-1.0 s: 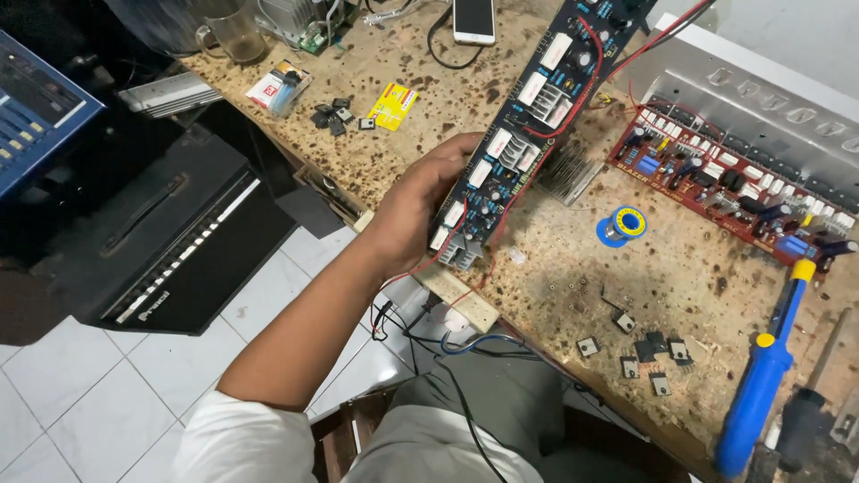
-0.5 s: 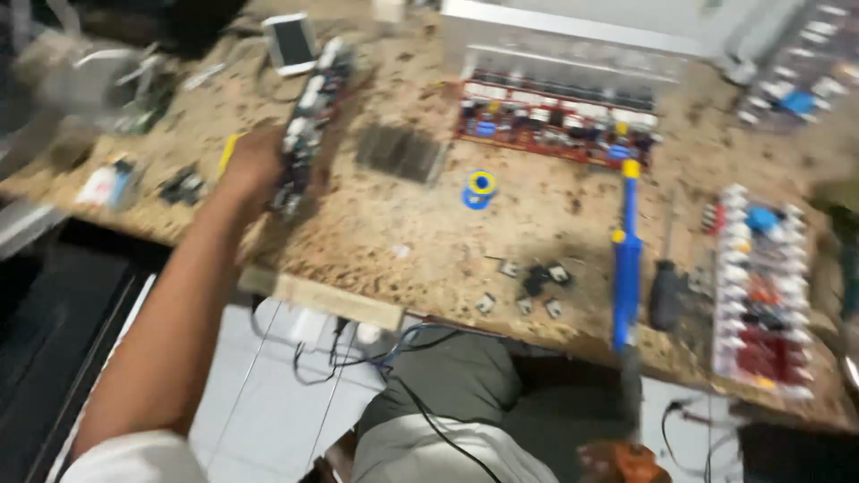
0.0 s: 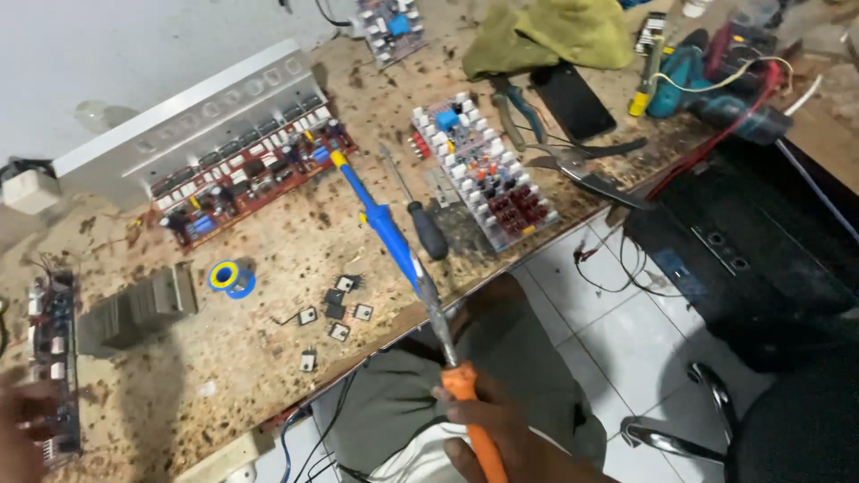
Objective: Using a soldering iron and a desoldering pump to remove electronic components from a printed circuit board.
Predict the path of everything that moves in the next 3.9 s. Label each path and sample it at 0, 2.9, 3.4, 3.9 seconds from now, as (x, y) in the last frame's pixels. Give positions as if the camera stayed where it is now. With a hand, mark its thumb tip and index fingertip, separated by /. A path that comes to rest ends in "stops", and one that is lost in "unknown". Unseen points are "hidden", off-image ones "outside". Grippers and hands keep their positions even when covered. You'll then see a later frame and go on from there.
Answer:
orange-handled soldering iron: (456, 376) hidden (334, 375) (294, 379)

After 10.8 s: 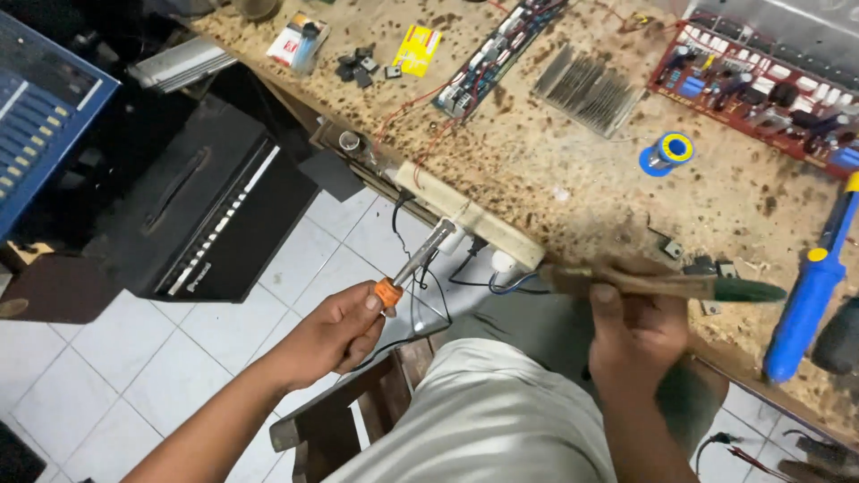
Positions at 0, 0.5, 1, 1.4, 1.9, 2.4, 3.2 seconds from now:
orange-handled soldering iron: (391, 288) (392, 326) (396, 328) (397, 319) (396, 321) (397, 323) (396, 330)
wooden brush with green handle tip: (664, 284) (566, 274) (534, 282) (588, 302) (545, 303) (626, 304) (578, 297)
left hand: (376, 294)/(386, 323) (377, 322)/(375, 373) (382, 331)/(388, 370) (385, 344)/(396, 324) (375, 346)/(384, 306) (385, 349)/(378, 323) (382, 330)/(381, 370)
right hand: (599, 288)/(629, 269) (520, 268)/(540, 256) (503, 271)/(515, 262) (536, 280)/(559, 280) (513, 285)/(528, 287) (582, 281)/(596, 281) (537, 286)/(547, 284)

